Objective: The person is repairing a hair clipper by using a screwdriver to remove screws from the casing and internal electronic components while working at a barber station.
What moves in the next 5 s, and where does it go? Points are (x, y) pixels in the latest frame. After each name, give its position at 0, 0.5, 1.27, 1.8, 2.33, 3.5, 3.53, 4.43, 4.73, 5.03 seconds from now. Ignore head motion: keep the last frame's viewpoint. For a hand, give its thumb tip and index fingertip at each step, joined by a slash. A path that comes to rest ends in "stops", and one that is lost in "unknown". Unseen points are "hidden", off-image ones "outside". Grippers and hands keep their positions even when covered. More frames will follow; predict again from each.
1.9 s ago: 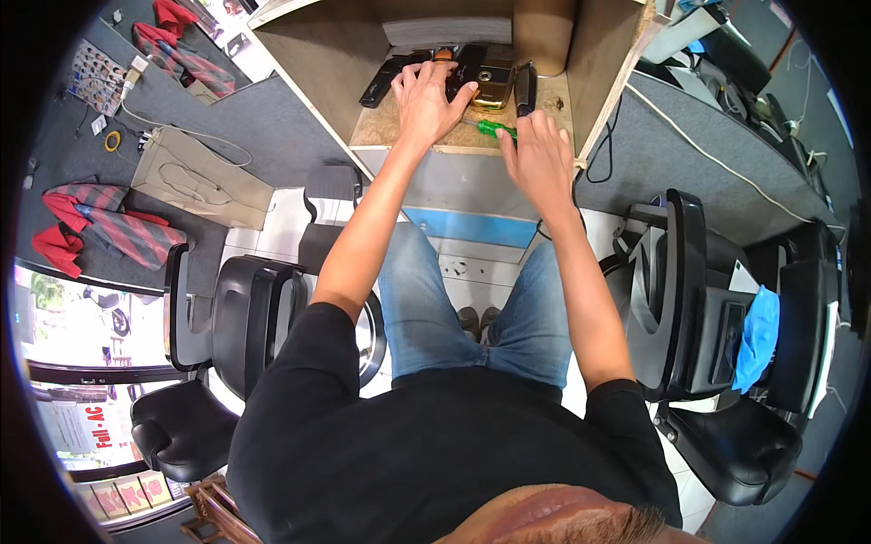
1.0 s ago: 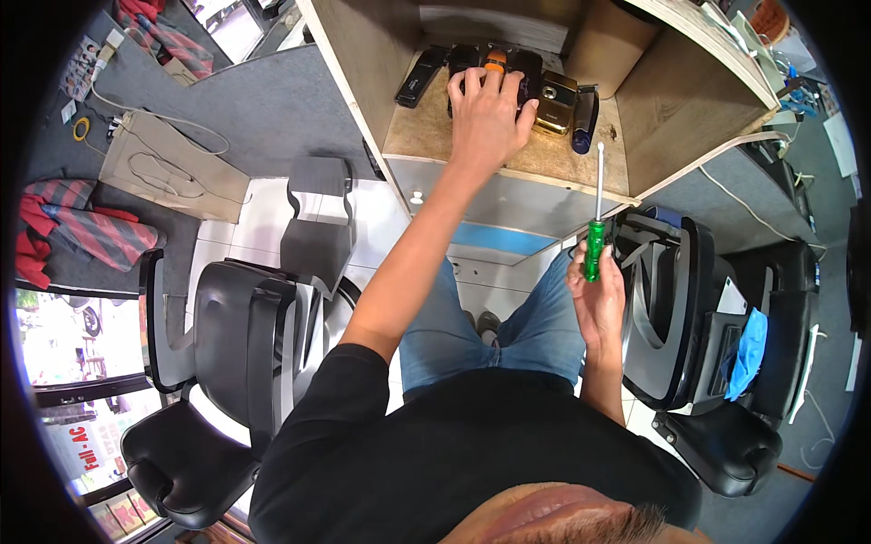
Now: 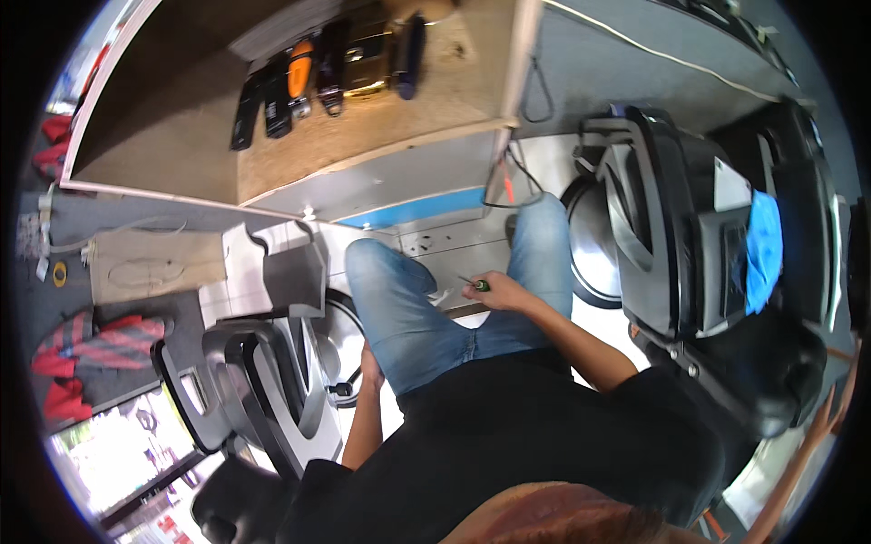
green-handled screwdriver: (479, 284) (466, 277) (450, 268) (461, 255) (457, 262) (474, 216) (469, 216) (481, 211) (413, 246) (419, 243)
maroon and black hair clipper: hidden hidden hidden hidden (210, 224) (425, 238) (425, 237) (381, 176) (390, 177) (395, 174)
left hand: (371, 338)/(381, 335) (398, 350)/(399, 345) (365, 315)/(363, 306) (265, 188)/(255, 167) (202, 219)/(203, 216) (430, 245)/(419, 213) (435, 247)/(429, 221) (381, 163)/(386, 151) (415, 187)/(411, 176) (399, 171)/(414, 176)
right hand: (467, 294)/(473, 294) (472, 296)/(466, 304) (450, 287)/(456, 287) (449, 259)/(458, 256) (447, 266)/(452, 257) (421, 230)/(435, 231) (423, 230)/(434, 228) (485, 231)/(482, 204) (424, 260)/(445, 231) (428, 262)/(455, 234)

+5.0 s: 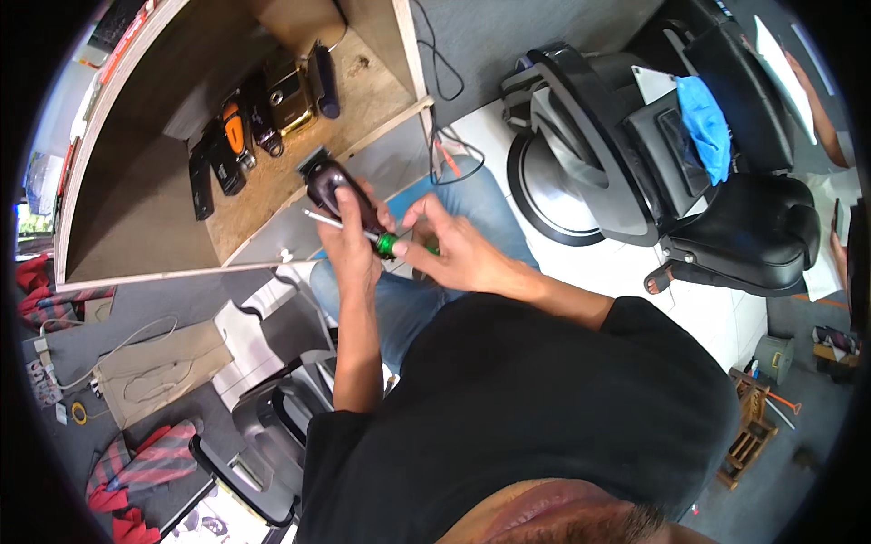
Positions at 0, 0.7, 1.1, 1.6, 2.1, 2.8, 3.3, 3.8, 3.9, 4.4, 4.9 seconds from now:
green-handled screwdriver: (382, 243) (346, 276) (291, 245) (285, 236) (287, 226) (280, 229) (278, 230) (281, 237) (292, 255) (355, 218) (388, 168)
maroon and black hair clipper: (338, 194) (299, 226) (246, 193) (247, 182) (250, 177) (242, 179) (241, 177) (242, 185) (246, 200) (286, 202) (280, 179)
black smartphone: (679, 150) (679, 150) (679, 150) (676, 141) (673, 130) (666, 123) (666, 125) (657, 127) stops
left hand: (339, 190)/(354, 190) (298, 222)/(321, 216) (241, 194)/(260, 174) (240, 178)/(261, 171) (242, 170)/(261, 165) (236, 175)/(252, 162) (235, 176)/(252, 162) (239, 186)/(256, 173) (253, 200)/(275, 191) (256, 205)/(286, 183) (275, 175)/(264, 149)
right hand: (396, 256)/(410, 223) (599, 144)/(617, 127) (667, 162)/(704, 136) (674, 168)/(702, 140) (665, 149)/(700, 131) (654, 159)/(683, 144) (658, 146)/(681, 135) (645, 159)/(664, 157) (548, 199)/(554, 185) (361, 233)/(358, 209) (395, 178)/(377, 157)

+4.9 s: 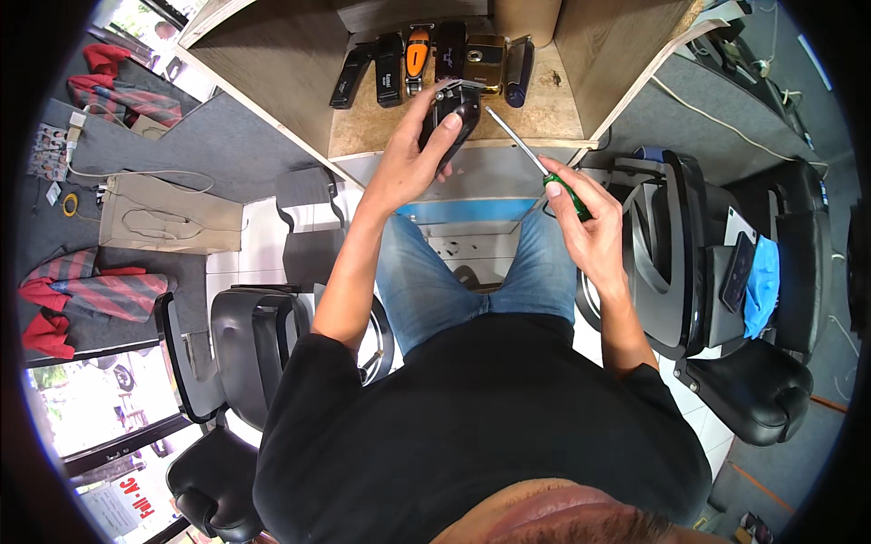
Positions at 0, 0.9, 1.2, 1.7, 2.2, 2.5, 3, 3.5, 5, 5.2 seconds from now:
green-handled screwdriver: (548, 177) (557, 198) (558, 203) (551, 203) (543, 210) (530, 214) (547, 226) (555, 224) (543, 169) (553, 187)
maroon and black hair clipper: (449, 122) (472, 126) (483, 124) (475, 122) (472, 129) (453, 134) (469, 132) (484, 134) (495, 124) (495, 120)
left hand: (454, 117)/(446, 88) (488, 135)/(481, 94) (503, 139)/(494, 97) (485, 133)/(486, 96) (491, 142)/(486, 101) (470, 145)/(465, 109) (482, 148)/(481, 108) (503, 151)/(492, 113) (519, 143)/(500, 102) (516, 139)/(494, 99)
right hand: (549, 188)/(544, 162) (574, 194)/(551, 173) (570, 199)/(543, 177) (561, 203)/(529, 176) (560, 205)/(524, 179) (547, 207)/(512, 183) (563, 221)/(527, 185) (569, 218)/(534, 184) (549, 207)/(548, 173) (558, 198)/(553, 173)

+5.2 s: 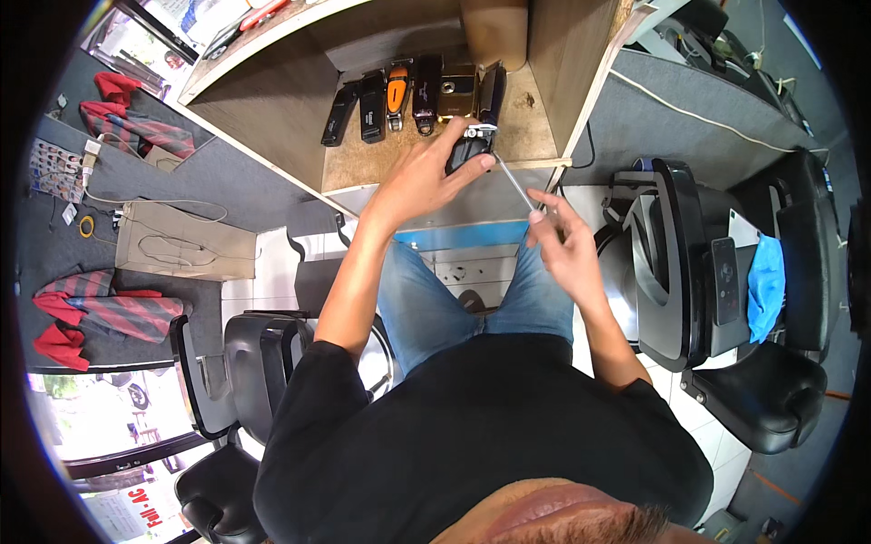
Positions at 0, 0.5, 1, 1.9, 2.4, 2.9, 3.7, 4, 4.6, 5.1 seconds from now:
green-handled screwdriver: (532, 208) (532, 226) (530, 227) (527, 227) (535, 225) (533, 221) (534, 223) (532, 226) (531, 227) (554, 211)
maroon and black hair clipper: (470, 148) (467, 153) (466, 152) (466, 151) (481, 146) (485, 140) stops
left hand: (489, 165)/(470, 127) (488, 166)/(471, 126) (491, 166)/(474, 131) (482, 164)/(470, 133) (503, 170)/(493, 126) (502, 164)/(487, 125) stops
right hand: (536, 218)/(532, 194) (532, 232)/(535, 208) (533, 233)/(536, 206) (539, 226)/(540, 203) (541, 229)/(545, 205) (545, 219)/(543, 202) (539, 224)/(546, 204) (538, 226)/(537, 206) stops

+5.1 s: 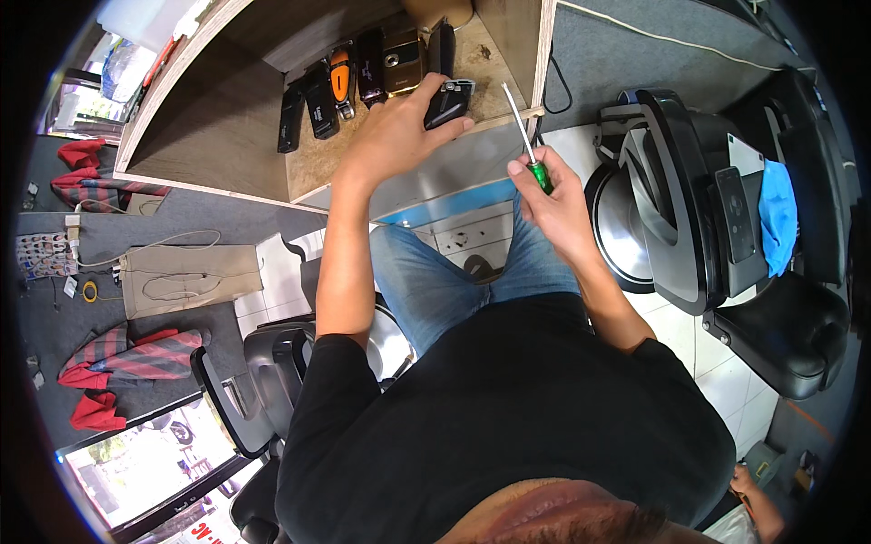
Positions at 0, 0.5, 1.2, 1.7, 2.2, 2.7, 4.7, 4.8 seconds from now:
green-handled screwdriver: (535, 166) (491, 104) (473, 100) (491, 96) (503, 90) (505, 86) (500, 130) (516, 157)
maroon and black hair clipper: (448, 103) (436, 96) (428, 101) (442, 98) (446, 94) (430, 90) (415, 100) (417, 100)
left hand: (468, 127)/(440, 87) (462, 119)/(439, 85) (447, 119)/(436, 88) (459, 121)/(439, 83) (473, 117)/(447, 89) (459, 102)/(438, 80) (411, 82)/(401, 67) (415, 79)/(403, 63)
right hand: (513, 166)/(509, 165) (468, 107)/(476, 105) (461, 107)/(469, 113) (467, 102)/(471, 112) (476, 93)/(479, 106) (490, 93)/(498, 103) (472, 133)/(474, 131) (494, 156)/(495, 155)

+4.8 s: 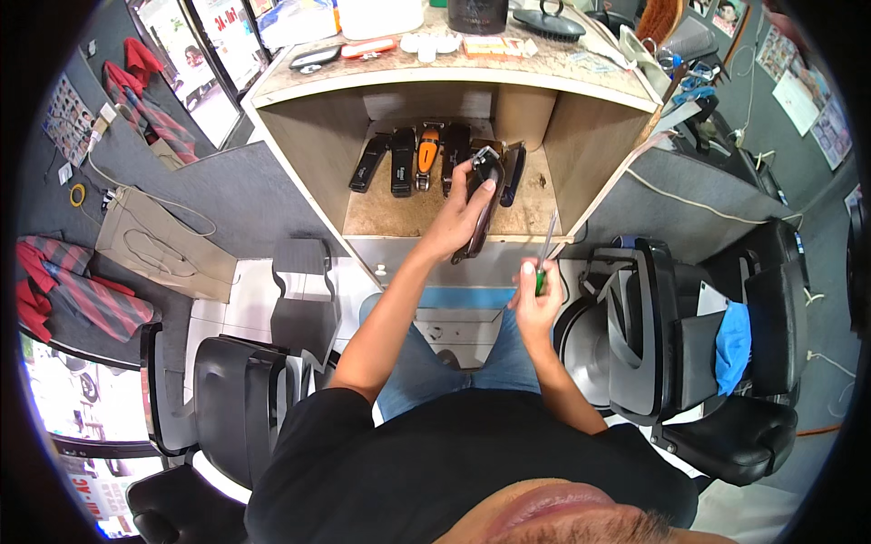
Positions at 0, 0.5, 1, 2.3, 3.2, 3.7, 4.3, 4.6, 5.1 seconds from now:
green-handled screwdriver: (540, 271) (539, 282) (534, 287) (535, 252) (506, 227) (513, 227) (514, 221) (512, 216) (513, 214)
left hand: (490, 184)/(480, 165) (492, 181)/(479, 166) (498, 183)/(483, 168) (493, 185)/(487, 171) (469, 185)/(464, 163) stops
right hand: (525, 265)/(523, 265) (525, 278)/(522, 282) (520, 281)/(518, 286) (514, 236)/(519, 255) (473, 225)/(490, 229) (480, 221)/(496, 232) (484, 214)/(495, 226) (482, 209)/(494, 225) (483, 206)/(496, 224)

